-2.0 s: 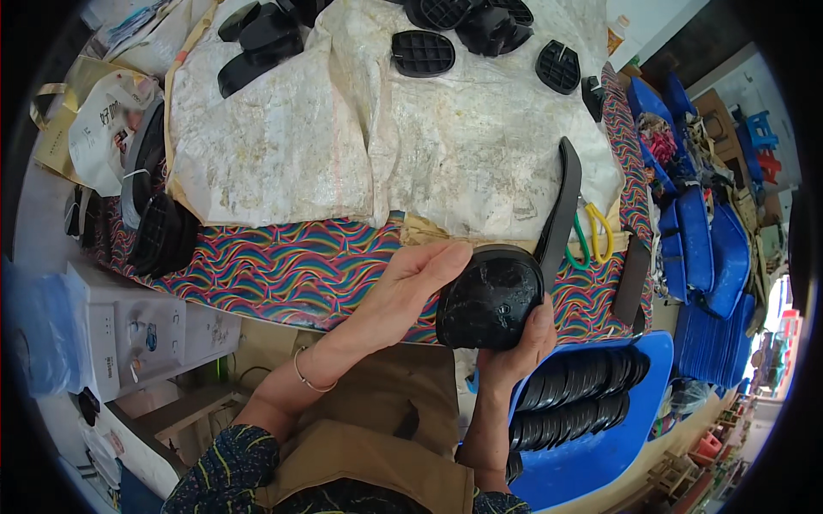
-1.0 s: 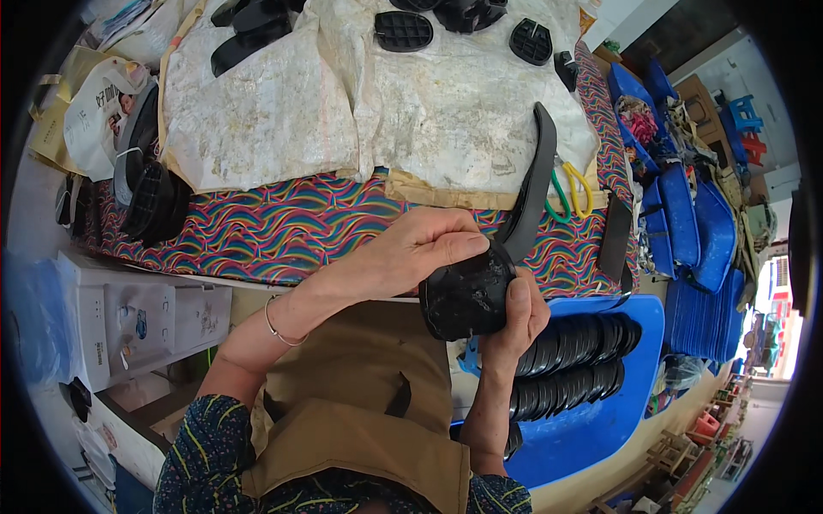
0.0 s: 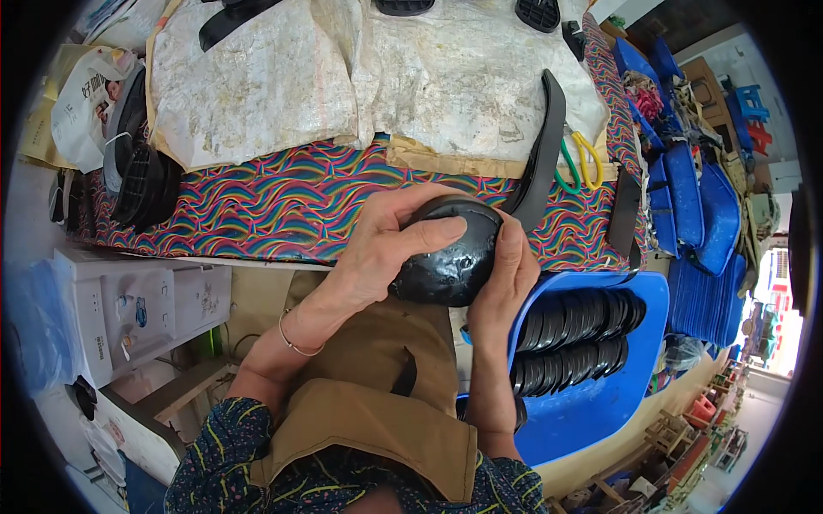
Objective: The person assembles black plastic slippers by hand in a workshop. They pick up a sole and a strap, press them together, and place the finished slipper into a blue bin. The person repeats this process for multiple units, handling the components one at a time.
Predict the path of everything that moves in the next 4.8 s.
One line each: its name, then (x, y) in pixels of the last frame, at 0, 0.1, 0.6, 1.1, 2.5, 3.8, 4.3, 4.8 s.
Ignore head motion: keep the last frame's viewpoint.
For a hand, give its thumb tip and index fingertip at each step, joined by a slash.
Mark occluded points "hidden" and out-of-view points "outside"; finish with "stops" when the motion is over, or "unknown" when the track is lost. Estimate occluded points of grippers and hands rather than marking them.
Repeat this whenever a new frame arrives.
black heel piece wrapped with a strip: (446, 252) (444, 249) (444, 205) (438, 204) (353, 168) (130, 176) hidden hidden
stack of black heel pieces: (147, 188) (147, 188) (147, 188) (147, 188) (147, 188) (147, 188) (142, 194) (197, 224)
left hand: (461, 227)/(472, 207) (455, 219)/(468, 200) (419, 148)/(447, 138) (387, 134)/(450, 129) (295, 112)/(354, 101) (126, 156)/(120, 150) (144, 178)/(139, 149) (176, 221)/(183, 180)
right hand: (509, 221)/(477, 211) (509, 230)/(482, 207) (502, 224)/(473, 192) (492, 227)/(462, 196) (443, 194)/(448, 165) (423, 210)/(418, 195) (195, 231)/(196, 204) (211, 259)/(227, 160)

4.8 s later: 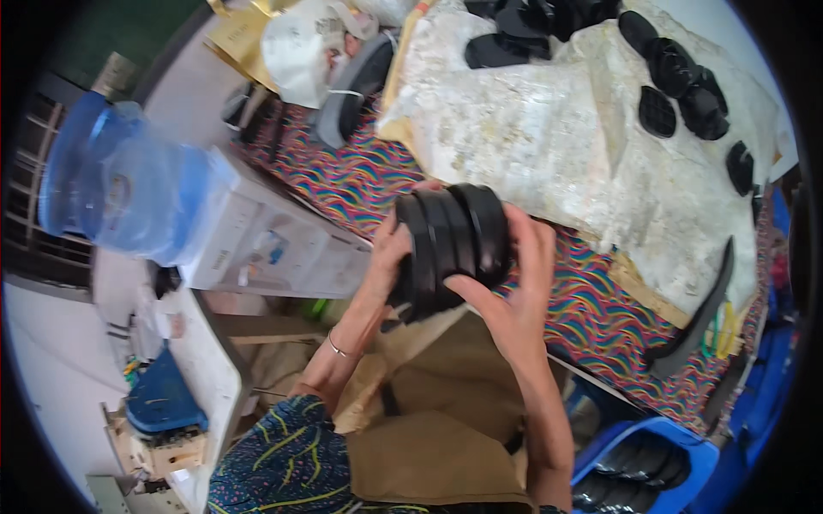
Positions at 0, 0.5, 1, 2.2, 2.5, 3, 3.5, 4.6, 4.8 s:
stack of black heel pieces: (450, 247) (593, 305) (591, 304) (590, 309) (590, 306) (590, 302) (589, 302) (595, 289) (590, 291)
left hand: (422, 228)/(429, 186) (578, 283)/(594, 249) (581, 281)/(604, 249) (600, 310)/(616, 263) (594, 308)/(617, 265) (602, 302)/(611, 254) (600, 303)/(613, 252) (590, 276)/(601, 243) (607, 280)/(627, 240)
right hand: (447, 285)/(507, 207) (590, 332)/(648, 300) (596, 328)/(648, 297) (618, 324)/(640, 298) (629, 311)/(640, 291) (615, 308)/(637, 289) (589, 320)/(638, 287) (575, 311)/(634, 263) (578, 299)/(629, 251)

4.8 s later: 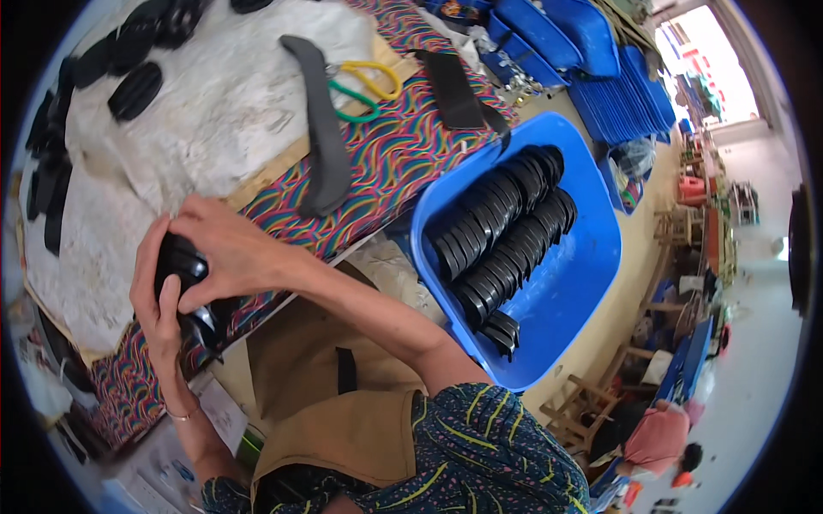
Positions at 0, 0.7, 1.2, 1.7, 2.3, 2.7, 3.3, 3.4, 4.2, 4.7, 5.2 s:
stack of black heel pieces: (193, 285) (184, 259) (576, 264) (526, 301) (522, 303) (515, 306) (508, 311) (520, 306) stops
left hand: (175, 276)/(162, 228) (168, 265)/(146, 223) (348, 300)/(345, 259) (426, 313)/(449, 286) (430, 313)/(444, 293) (430, 312)/(443, 293) (440, 310)/(445, 299) (441, 306)/(451, 294) (387, 267)/(389, 251) (287, 230)/(285, 215) (287, 148)/(290, 138)
right hand: (193, 303)/(174, 226) (199, 301)/(185, 227) (560, 283)/(595, 248) (519, 316)/(542, 284) (514, 312)/(536, 284) (512, 302)/(536, 289) (519, 302)/(535, 289) (522, 301)/(539, 288) (552, 250)/(555, 241) (351, 112)/(361, 101) (325, 118)/(345, 105)

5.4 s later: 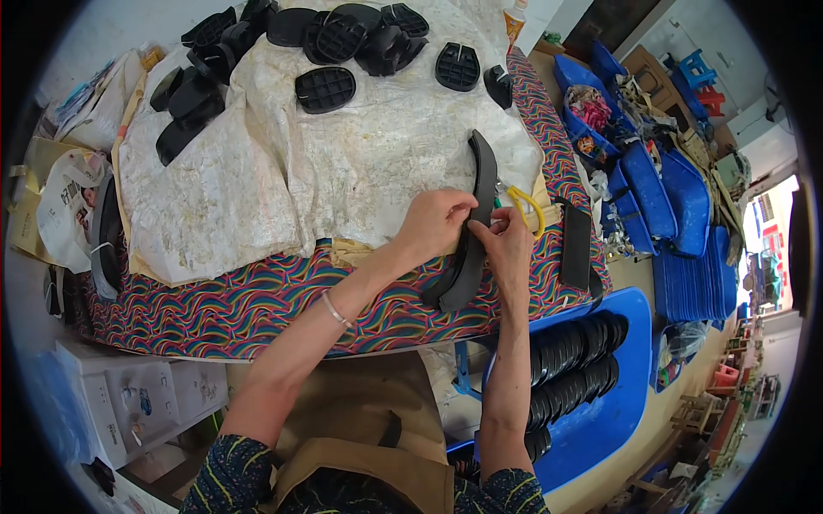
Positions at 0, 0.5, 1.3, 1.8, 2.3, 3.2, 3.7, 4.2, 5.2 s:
curved dark grey strip: (478, 218) (478, 219) (470, 215) (457, 214) (456, 215) (463, 206) (458, 206) (547, 336) (431, 346)
bunch of curved dark grey strips: (468, 235) (466, 235) (465, 232) (455, 217) (458, 207) (461, 206) (455, 212) (452, 222) (476, 224)
left hand: (463, 214)/(468, 207) (461, 221)/(470, 206) (451, 220)/(463, 206) (437, 205)/(446, 194) (435, 204)/(443, 191) (447, 189)/(453, 184) (443, 187)/(440, 195) (452, 199)/(452, 195) (363, 347)/(365, 345)
right hand: (473, 224)/(494, 218) (473, 227)/(492, 213) (467, 231)/(477, 228) (456, 225)/(464, 223) (460, 225)/(467, 222) (470, 215)/(477, 215) (465, 223)/(472, 222) (554, 345)/(554, 337) (506, 334)/(504, 315)

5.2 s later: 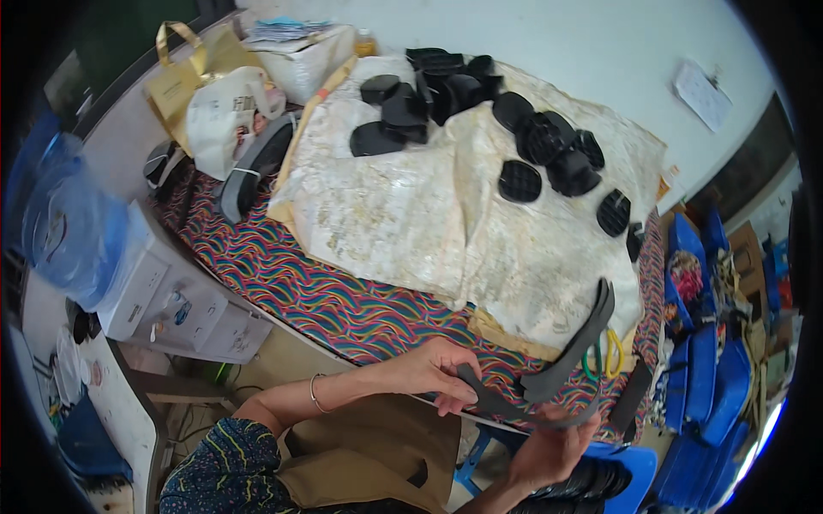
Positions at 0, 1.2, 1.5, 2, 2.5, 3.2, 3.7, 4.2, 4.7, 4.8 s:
curved dark grey strip: (530, 416) (437, 305) (448, 295) (453, 294) (453, 293) (431, 286) (437, 288) (448, 294) stops
black heel piece with grid ribs: (543, 137) (543, 137) (539, 144) (546, 143) (558, 145) (522, 141) (527, 143) (516, 97) (517, 79) (520, 81)
smooth black heel piece: (512, 111) (512, 111) (512, 111) (512, 111) (512, 111) (512, 111) (501, 105) (488, 99) (486, 89) (487, 90)
left hand: (474, 397)/(473, 396) (493, 122)/(487, 101) (552, 142)/(551, 106) (541, 142)/(552, 120) (552, 147)/(553, 126) (520, 143)/(541, 115) (519, 123)/(541, 108) (511, 79)/(515, 73) (516, 61)/(516, 56) (520, 63)/(519, 58)
right hand: (578, 429)/(581, 417) (430, 255)/(421, 250) (451, 250)/(435, 244) (462, 247)/(444, 243) (459, 245)/(442, 241) (449, 234)/(433, 238) (448, 237)/(434, 236) (459, 242)/(441, 241) (468, 247)/(449, 244) (468, 247)/(449, 244)

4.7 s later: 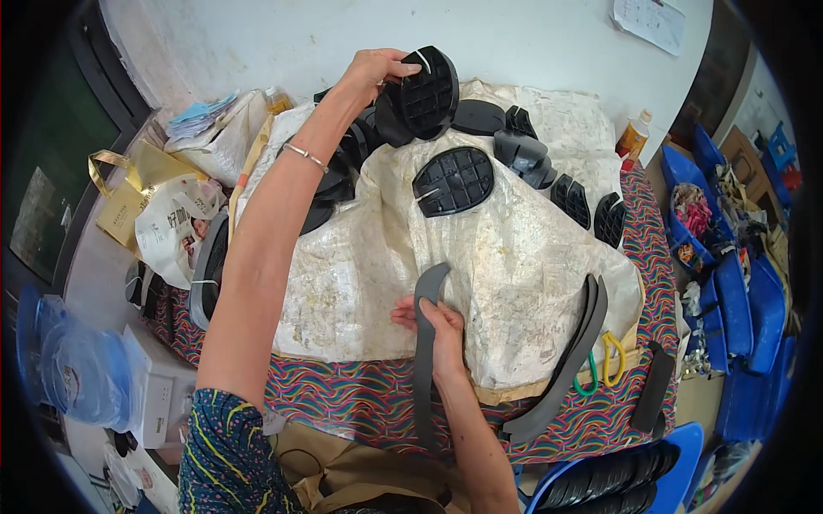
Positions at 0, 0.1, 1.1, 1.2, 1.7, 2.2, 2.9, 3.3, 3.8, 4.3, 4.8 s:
curved dark grey strip: (423, 357) (423, 358) (430, 355) (430, 356) (432, 355) (450, 334) (478, 290) (490, 298) (493, 300) (496, 300) (515, 295)
black heel piece with grid ribs: (427, 90) (432, 91) (450, 99) (450, 101) (449, 97) (445, 153) (398, 156) (299, 127) (291, 123) (165, 151) (399, 258)
smooth black heel piece: (397, 116) (399, 115) (436, 119) (434, 122) (431, 117) hidden hidden hidden (311, 127) (336, 200) (378, 307)
left hand: (418, 70)/(418, 63) (423, 70)/(423, 63) (444, 84)/(438, 73) (444, 85)/(438, 75) (441, 79)/(437, 72) (418, 156)/(448, 124) (391, 162)/(394, 139) (301, 133)/(303, 123) (287, 122)/(287, 116) (140, 158)/(152, 150) (396, 252)/(398, 229)
right hand: (425, 302)/(407, 303) (425, 303)/(407, 303) (432, 304)/(415, 304) (433, 304)/(415, 304) (434, 302)/(418, 300) (466, 292)/(443, 286) (509, 240)/(499, 232) (516, 246)/(501, 239) (513, 247)/(502, 240) (528, 249)/(514, 239) (564, 223)/(553, 206)

